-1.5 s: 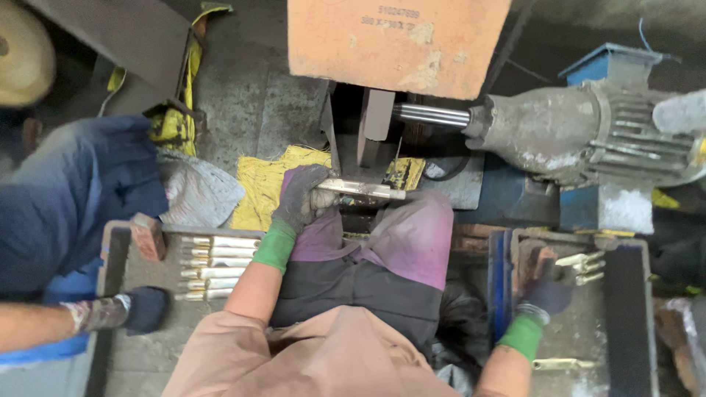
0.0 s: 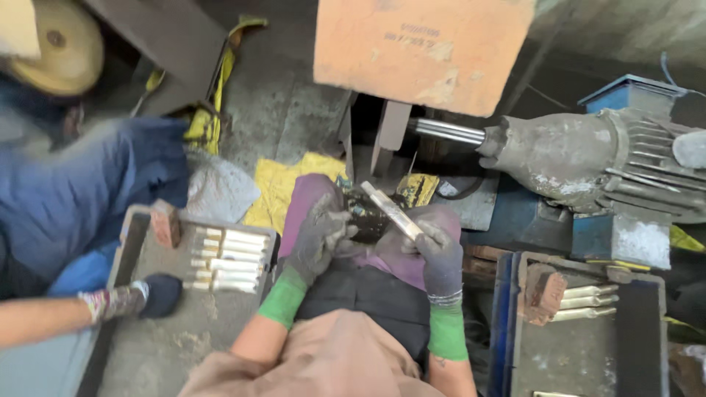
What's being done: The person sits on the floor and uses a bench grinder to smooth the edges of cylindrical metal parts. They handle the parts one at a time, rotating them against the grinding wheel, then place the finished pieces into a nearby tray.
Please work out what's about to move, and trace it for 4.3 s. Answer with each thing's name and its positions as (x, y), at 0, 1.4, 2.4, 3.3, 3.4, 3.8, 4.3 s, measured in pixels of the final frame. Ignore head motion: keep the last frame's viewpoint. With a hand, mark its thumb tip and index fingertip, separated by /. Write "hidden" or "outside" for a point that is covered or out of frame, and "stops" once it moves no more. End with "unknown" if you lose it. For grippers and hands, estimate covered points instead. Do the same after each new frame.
brass lever handle: (393, 212) (383, 206) (391, 177) (366, 174) (373, 176) (390, 185) (377, 182)
left hand: (335, 223)/(328, 201) (350, 189)/(355, 193) (364, 171)/(362, 152) (333, 163)/(336, 152) (339, 159)/(343, 155) (353, 167)/(357, 163) (343, 172)/(342, 161)
right hand: (419, 235)/(411, 225) (424, 197)/(416, 187) (423, 163)/(415, 161) (398, 166)/(391, 163) (405, 167)/(398, 168) (426, 183)/(424, 180) (409, 176)/(403, 178)

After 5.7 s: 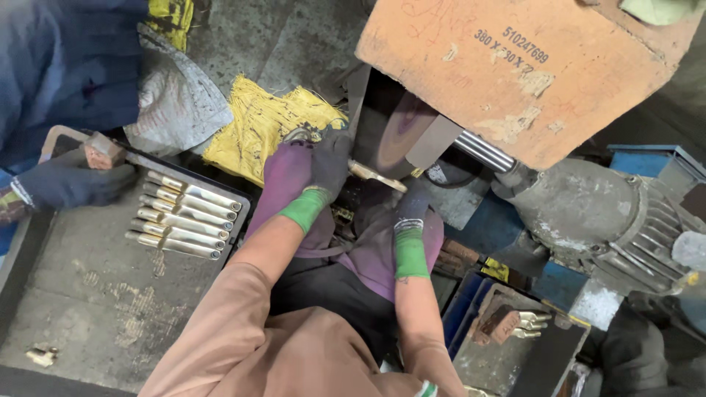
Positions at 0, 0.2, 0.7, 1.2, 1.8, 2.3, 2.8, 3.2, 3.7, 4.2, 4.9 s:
brass lever handle: (375, 176) (374, 177) (378, 183) (385, 183) (373, 177) (386, 181) (377, 177) (376, 176) (378, 190) (366, 289) (389, 323)
left hand: (345, 138)/(350, 139) (343, 139)/(343, 136) (345, 145)/(346, 141) (355, 145)/(356, 142) (338, 138)/(342, 137) (354, 145)/(357, 143) (343, 136)/(345, 134) (340, 140)/(342, 140) (345, 148)/(351, 147) (400, 224)/(408, 208) (442, 261)/(452, 243)
right hand: (407, 182)/(398, 186) (410, 179)/(401, 182) (413, 182)/(404, 188) (415, 185)/(407, 187) (401, 185)/(407, 177) (404, 193)/(405, 191) (397, 200)/(402, 198) (401, 188)/(401, 191) (414, 190)/(406, 189) (342, 350)/(347, 306) (360, 392)/(363, 333)

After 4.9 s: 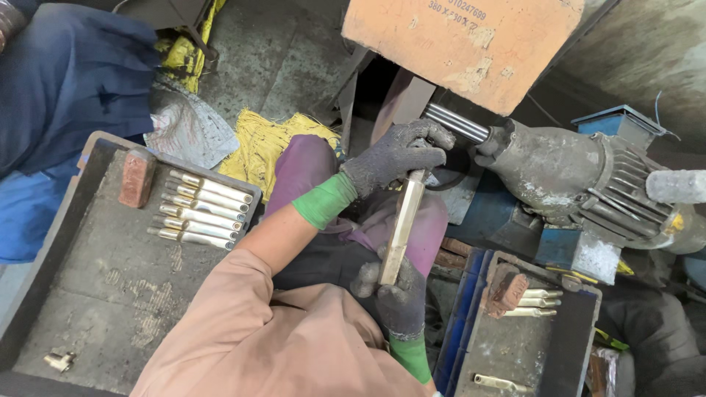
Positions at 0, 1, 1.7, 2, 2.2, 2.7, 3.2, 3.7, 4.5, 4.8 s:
brass lever handle: (403, 226) (385, 176) (386, 165) (395, 167) (395, 171) (388, 165) (387, 168) (388, 172) (384, 164) (379, 161)
left hand: (441, 157)/(447, 147) (364, 159)/(368, 150) (361, 148)/(372, 152) (357, 160)/(375, 155) (376, 189)/(367, 171) (359, 189)/(368, 165) (351, 180)/(370, 162) (350, 176)/(374, 162) (359, 151)/(384, 159) (353, 151)/(374, 157)
right hand: (385, 288)/(381, 250) (401, 187)/(394, 194) (392, 151)/(385, 155) (400, 157)/(399, 164) (403, 162)/(402, 166) (396, 155)/(391, 158) (384, 167)/(382, 163) (396, 156)/(393, 160) (389, 144)/(391, 148) (388, 146)/(390, 148)

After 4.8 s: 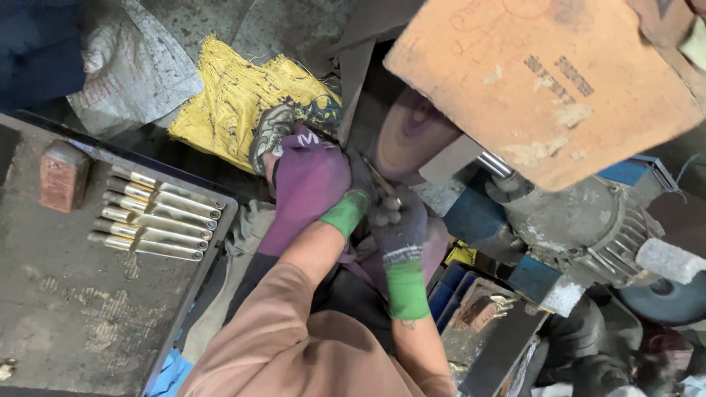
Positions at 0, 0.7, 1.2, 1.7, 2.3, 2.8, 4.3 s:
brass lever handle: (381, 181) (380, 185) (385, 186) (373, 184) (376, 185) (366, 210) (403, 341)
left hand: (350, 149)/(371, 154) (350, 147)/(375, 151) (360, 144)/(371, 154) (357, 141)/(371, 155) (357, 144)/(371, 155) (353, 146)/(359, 154) (442, 268)/(447, 281)
right hand: (400, 191)/(403, 196) (400, 198)/(400, 207) (405, 205)/(399, 212) (400, 195)/(390, 196) (396, 196)/(396, 211) (379, 227)/(370, 218) outside/(357, 347)

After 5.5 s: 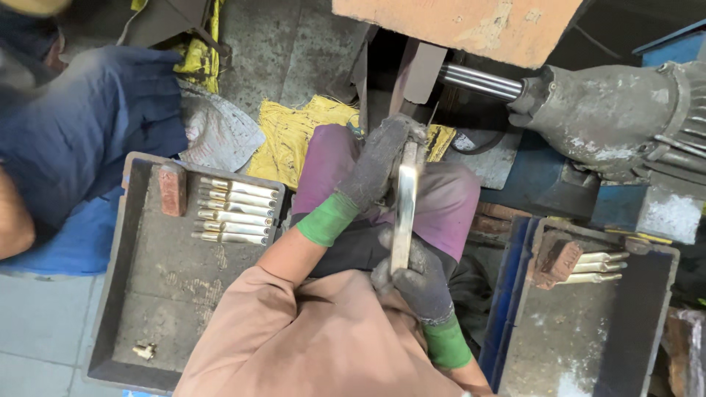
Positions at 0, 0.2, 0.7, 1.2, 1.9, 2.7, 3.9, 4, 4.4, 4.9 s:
brass lever handle: (405, 207) (403, 186) (400, 159) (402, 163) (495, 229) (609, 296) stops
reddish-brown polishing compound block: (563, 260) (563, 260) (563, 260) (563, 260) (563, 260) (563, 260) (596, 265) (599, 262) (510, 199) (411, 167)
left hand: (400, 127)/(415, 138) (391, 122)/(402, 130) (372, 125)/(389, 135) (371, 127)/(389, 135) (347, 124)/(362, 144) (320, 116)/(340, 132) (332, 120)/(354, 129) (331, 123)/(353, 134) (384, 164)/(392, 148) (410, 154)/(409, 169)
right hand: (397, 272)/(385, 240) (405, 229)/(389, 209) (400, 143)/(382, 145) (393, 135)/(378, 138) (504, 283)/(496, 278) (581, 304)/(590, 305) (608, 273)/(631, 278) (591, 264)/(621, 268) (512, 210)/(530, 199) (417, 173)/(415, 156)

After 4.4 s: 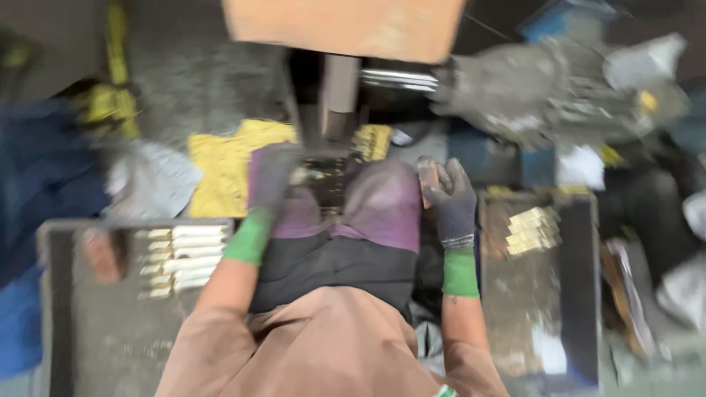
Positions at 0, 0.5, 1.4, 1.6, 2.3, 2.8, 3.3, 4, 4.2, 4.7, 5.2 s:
reddish-brown polishing compound block: (429, 179) (337, 168) (333, 165) (335, 164) (401, 167) (524, 222) (521, 222) (522, 223) (521, 224) (521, 225) (524, 218)
left hand: (305, 171)/(308, 153) (331, 156)/(334, 170) (327, 150)/(331, 163) (330, 149)/(335, 157) (353, 180)/(356, 186) (367, 184)/(369, 189) (367, 184)/(369, 188) (366, 184)/(367, 189) (366, 185)/(367, 188) (366, 187)/(366, 192) (368, 183)/(369, 187)
right hand: (429, 188)/(443, 174) (343, 173)/(337, 158) (345, 177)/(337, 156) (348, 178)/(340, 156) (406, 179)/(429, 151) (515, 221)/(548, 217) (510, 224)/(545, 220) (509, 224)/(548, 224) (509, 225)/(546, 224) (508, 225)/(546, 224) (509, 221)/(539, 212)

